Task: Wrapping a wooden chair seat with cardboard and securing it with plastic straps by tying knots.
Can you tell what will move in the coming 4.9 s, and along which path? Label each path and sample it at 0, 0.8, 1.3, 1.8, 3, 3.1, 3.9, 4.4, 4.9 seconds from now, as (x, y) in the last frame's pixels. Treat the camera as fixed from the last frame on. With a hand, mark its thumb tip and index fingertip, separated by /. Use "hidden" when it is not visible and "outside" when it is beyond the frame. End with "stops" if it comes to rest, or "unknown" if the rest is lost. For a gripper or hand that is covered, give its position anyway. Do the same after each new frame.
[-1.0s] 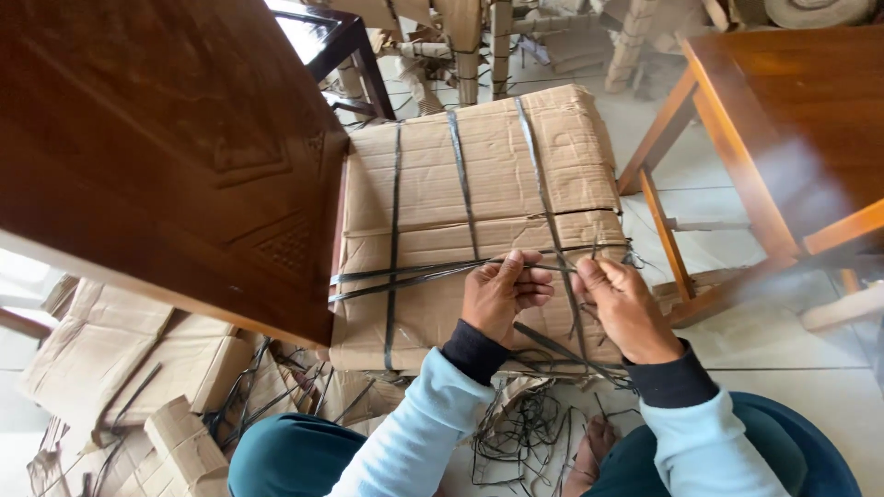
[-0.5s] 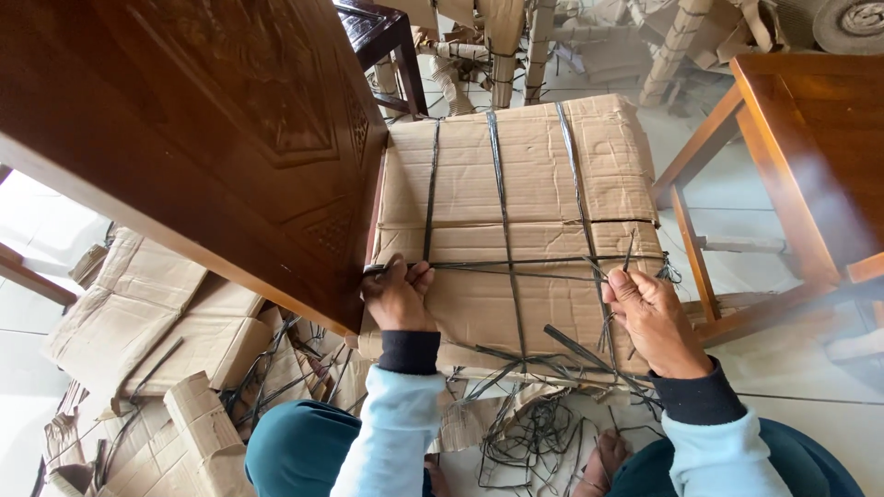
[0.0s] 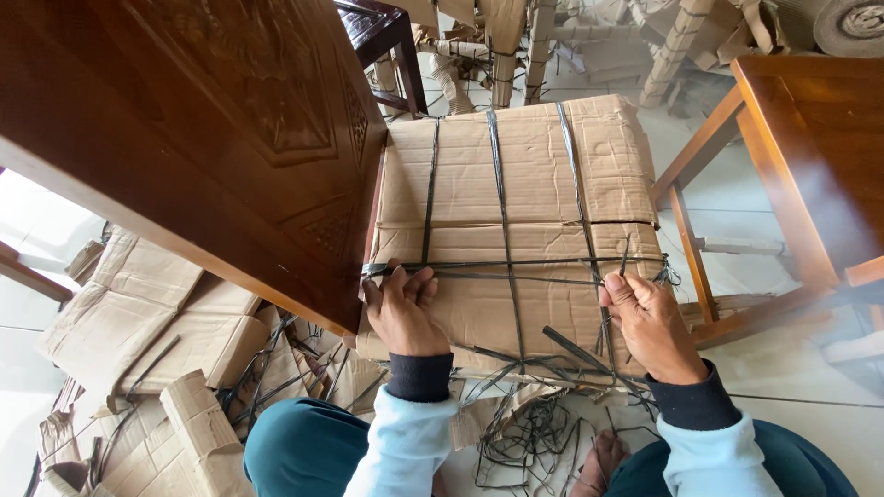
black plastic tying strap: (477, 273) (499, 268) (532, 256) (557, 218) (576, 207) (579, 204) (525, 168) (505, 165) (508, 163)
small thin cutting blade: (624, 260) (621, 256) (753, 226) (808, 230) (715, 142) (713, 127) (557, 131) (550, 145) (564, 138)
left hand: (398, 272)/(389, 266) (434, 245)/(457, 244) (470, 228)/(491, 239) (573, 202)/(594, 225) (622, 183)/(639, 204) (623, 183)/(638, 206) (540, 148)/(558, 168) (528, 145)/(535, 139) (524, 142)/(538, 139)
right hand: (609, 267)/(599, 304) (604, 269)/(595, 299) (733, 242)/(719, 246) (783, 230)/(740, 253) (705, 146)/(680, 166) (705, 129)/(680, 153) (553, 140)/(556, 154) (536, 152)/(543, 172) (552, 145)/(538, 165)

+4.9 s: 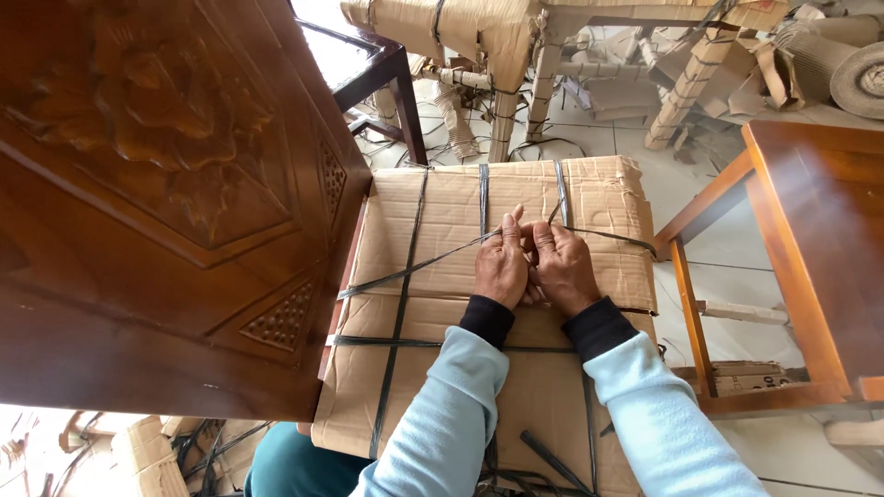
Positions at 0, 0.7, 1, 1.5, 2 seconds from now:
black plastic tying strap: (492, 235) (488, 236) (476, 249) (496, 255) (498, 250)
small thin cutting blade: (552, 214) (551, 211) (548, 210) (531, 224) (521, 233)
left hand: (509, 217)/(525, 210) (490, 225)/(512, 228) (491, 241)/(511, 253) (545, 261)/(543, 277) (524, 275)/(526, 288)
right hand: (539, 221)/(524, 239) (545, 219)/(537, 249) (539, 218)/(532, 251) (519, 235)/(513, 260) (509, 236)/(511, 263)

